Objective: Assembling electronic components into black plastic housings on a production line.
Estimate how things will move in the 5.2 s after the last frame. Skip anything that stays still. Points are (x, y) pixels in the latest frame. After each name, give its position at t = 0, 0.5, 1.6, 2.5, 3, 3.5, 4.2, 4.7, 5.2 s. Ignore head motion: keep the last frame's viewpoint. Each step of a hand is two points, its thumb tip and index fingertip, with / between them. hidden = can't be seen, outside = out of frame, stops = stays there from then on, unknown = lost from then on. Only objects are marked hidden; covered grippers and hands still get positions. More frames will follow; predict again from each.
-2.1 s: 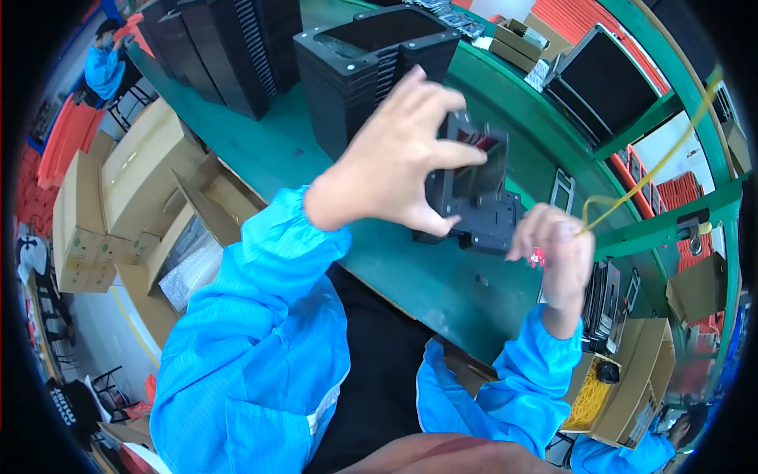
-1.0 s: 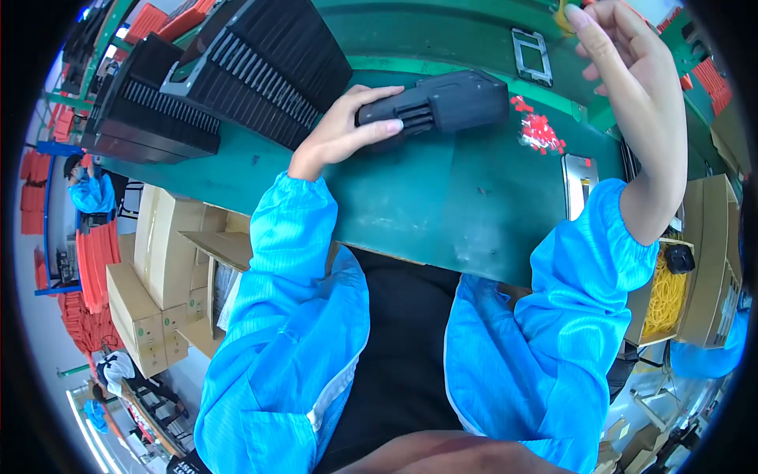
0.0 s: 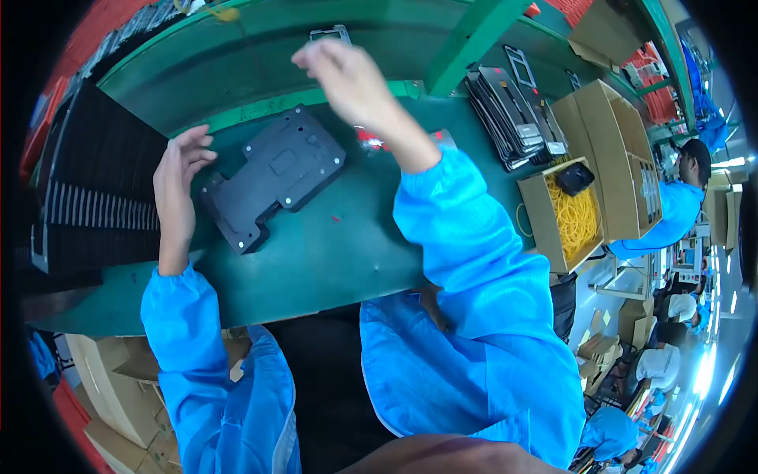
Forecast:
black plastic fixture tray: (275, 175) (268, 186) (285, 164) (289, 174) (289, 174) (280, 185) (282, 179) stops
silver phone frame: (332, 38) (332, 38) (332, 38) (305, 62) (271, 176) (265, 186) (277, 179) stops
phone screen panel: (443, 140) (443, 140) (443, 140) (443, 140) (443, 140) (443, 140) (446, 179) (292, 312) (315, 376)
left hand: (186, 149)/(199, 131) (190, 163)/(219, 179) (202, 152)/(225, 155) (205, 205)/(199, 243) (211, 205)/(210, 238) (242, 234)/(222, 215) (225, 292)/(206, 268) (337, 346)/(312, 290) (319, 357)/(306, 338)
right hand: (299, 55)/(290, 63) (307, 118)/(285, 118) (327, 91)/(310, 103) (317, 44)/(318, 41) (319, 146)/(328, 139) (312, 164)/(322, 160) (442, 208)/(452, 179) (358, 340)/(343, 325) (330, 378)/(324, 371)

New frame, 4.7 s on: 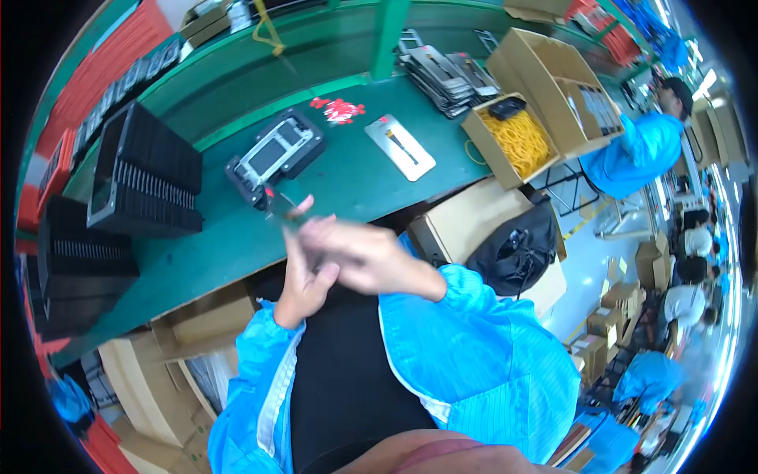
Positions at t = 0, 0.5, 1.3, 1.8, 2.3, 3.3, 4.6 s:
phone screen panel: (290, 219) (314, 279) (271, 240) (267, 206) (232, 164) (284, 142) (278, 155)
left hand: (328, 251)/(305, 209) (322, 283)/(304, 249) (299, 264)/(293, 232) (237, 226)/(276, 198) (227, 198)/(235, 173) (284, 163)/(258, 122) (263, 190)/(242, 164)
right hand: (341, 239)/(326, 221) (321, 267)/(318, 265) (366, 124)/(371, 126) (313, 198)/(295, 175) (316, 129)/(306, 130) (307, 123)/(302, 114) (311, 132)/(295, 116)

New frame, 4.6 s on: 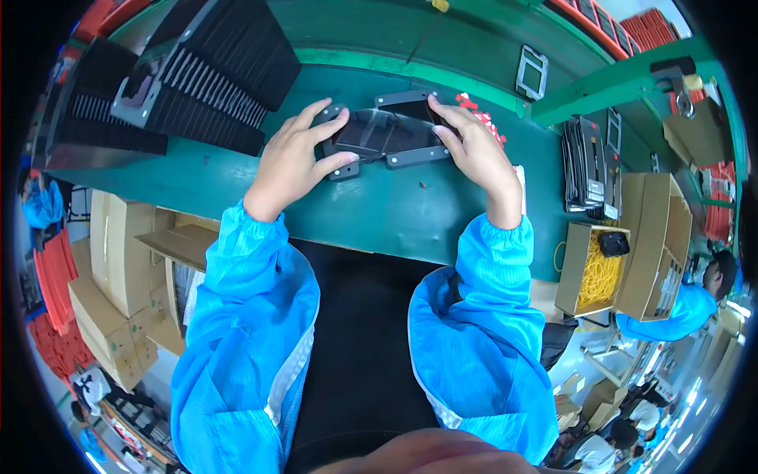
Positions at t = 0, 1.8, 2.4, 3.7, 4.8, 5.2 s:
black plastic fixture tray: (385, 135) (357, 124) (166, 45) stops
black plastic fixture tray: hidden (360, 180) (360, 180) (370, 135) (384, 134) (393, 131)
silver phone frame: (532, 72) (532, 72) (532, 72) (385, 120) (395, 131) (395, 131)
phone screen panel: (388, 133) (366, 120) (171, 37) stops
phone screen panel: hidden hidden hidden hidden (595, 173) (373, 177)
thin tool on yellow cord: hidden (358, 192) (431, 197) (351, 77) stops
left hand: (349, 159)/(342, 113) (344, 180)/(342, 111) (179, 93)/(132, 69) (360, 182)/(318, 97) (350, 171)/(333, 109) (367, 224)/(392, 165)
right hand: (438, 129)/(432, 99) (370, 186)/(375, 196) (430, 181)/(419, 203) (418, 109)/(427, 102) (587, 188)/(599, 178) (389, 240)/(377, 217)

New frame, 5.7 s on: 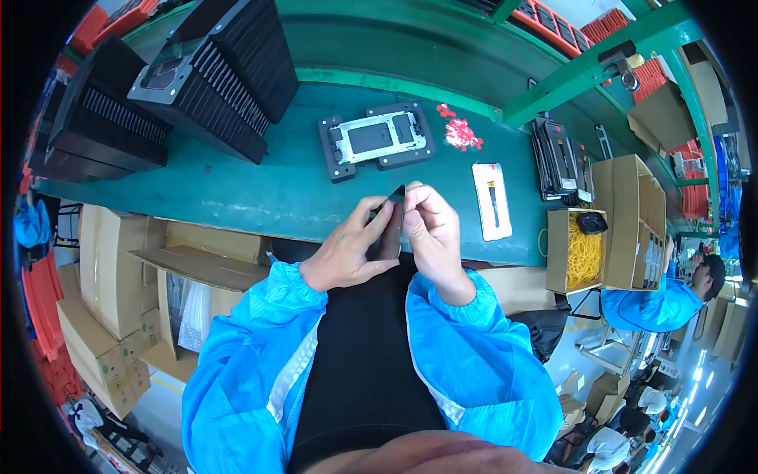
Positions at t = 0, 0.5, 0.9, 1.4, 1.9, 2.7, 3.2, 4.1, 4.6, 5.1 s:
black plastic fixture tray: (377, 140) (377, 140) (377, 140) (377, 140) (377, 140) (373, 138) (373, 141) (375, 127) (347, 121) (204, 30)
phone screen panel: (392, 223) (344, 174) (360, 160) (385, 119) (386, 128) (373, 134) (373, 137) (374, 118) (351, 115) (210, 15)
thin tool on yellow cord: (368, 77) (368, 77) (368, 77) (368, 77) (368, 77) (368, 77) (368, 77) (398, 148) (385, 179) (393, 175)
left hand: (394, 258)/(391, 196) (308, 172)/(362, 156) (330, 162)/(365, 148) (378, 141)/(368, 88) (385, 151)/(377, 92) (360, 149)/(350, 99) (345, 174)/(344, 128) (349, 151)/(342, 113) (347, 161)/(340, 105) (195, 76)/(163, 51)
right hand: (408, 206)/(402, 203) (463, 123)/(462, 120) (422, 162)/(401, 164) (440, 99)/(426, 94) (417, 124)/(415, 106) (414, 134)/(416, 106) (415, 135)/(412, 103) (382, 143)/(385, 174) (377, 169)/(383, 192) (374, 176)/(382, 195)

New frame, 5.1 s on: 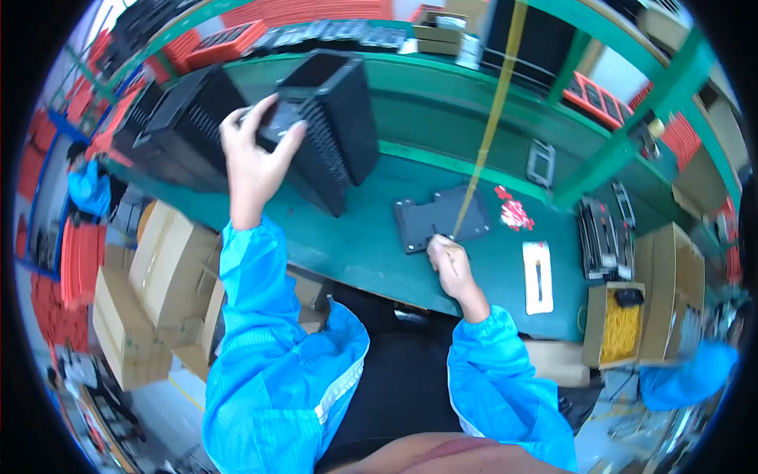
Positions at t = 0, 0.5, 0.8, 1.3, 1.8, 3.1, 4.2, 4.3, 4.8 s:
black plastic fixture tray: (306, 92) (290, 96) stops
black plastic fixture tray: (441, 218) (453, 218) (442, 214) (446, 208) (440, 209) (441, 203) stops
silver phone frame: (540, 164) (540, 164) (540, 164) (518, 144) (440, 205) stops
phone screen panel: (310, 81) (296, 87) stops
phone screen panel: (538, 277) (538, 277) (538, 277) (538, 277) (538, 277) (445, 276) (428, 265) (426, 253) (435, 203)
thin tool on yellow cord: (450, 243) (466, 167) stops
left hand: (298, 130)/(271, 101) (421, 246)/(427, 192) (415, 247)/(413, 189) (421, 242)/(412, 180) (420, 240)/(411, 184) (431, 288)/(449, 274) (408, 264)/(437, 267) (399, 249)/(433, 252) (412, 226)/(419, 200)
right hand: (433, 244)/(438, 262) (505, 170)/(501, 173) (520, 187)/(521, 180) (532, 142)/(536, 141) (459, 206)/(467, 206) (461, 266)/(461, 257) (512, 212)/(512, 208) (488, 228)/(488, 219) (484, 204)/(475, 199)

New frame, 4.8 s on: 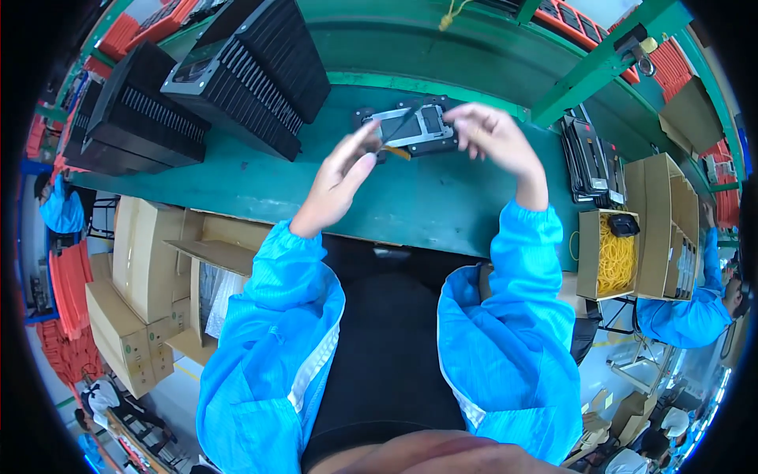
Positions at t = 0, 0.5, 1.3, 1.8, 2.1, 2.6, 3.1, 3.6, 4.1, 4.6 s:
black plastic fixture tray: (409, 128) (409, 128) (409, 128) (420, 128) (402, 131) (416, 133) (398, 113) (406, 132) (340, 68) (223, 39)
phone screen panel: (397, 128) (427, 110) (420, 119) (423, 119) (399, 119) (405, 135) (388, 108) (397, 129) (313, 63) (209, 24)
thin tool on yellow cord: (441, 33) (441, 33) (441, 33) (441, 33) (441, 33) (441, 33) (438, 96) (412, 157) (400, 164) (406, 162)
left hand: (373, 157)/(380, 127) (406, 133)/(395, 88) (406, 145)/(402, 93) (404, 143)/(397, 93) (369, 149)/(364, 117) (389, 167)/(377, 118) (374, 123)/(363, 104) (385, 164)/(367, 123) (334, 131)/(341, 76) (225, 71)/(167, 59)
right hand: (457, 126)/(446, 121) (468, 100)/(459, 95) (443, 128)/(451, 109) (446, 128)/(451, 107) (445, 128)/(438, 104) (490, 63)/(472, 50) (440, 93)/(426, 122) (411, 158)/(406, 181) (400, 167)/(399, 181) (402, 164)/(401, 181)

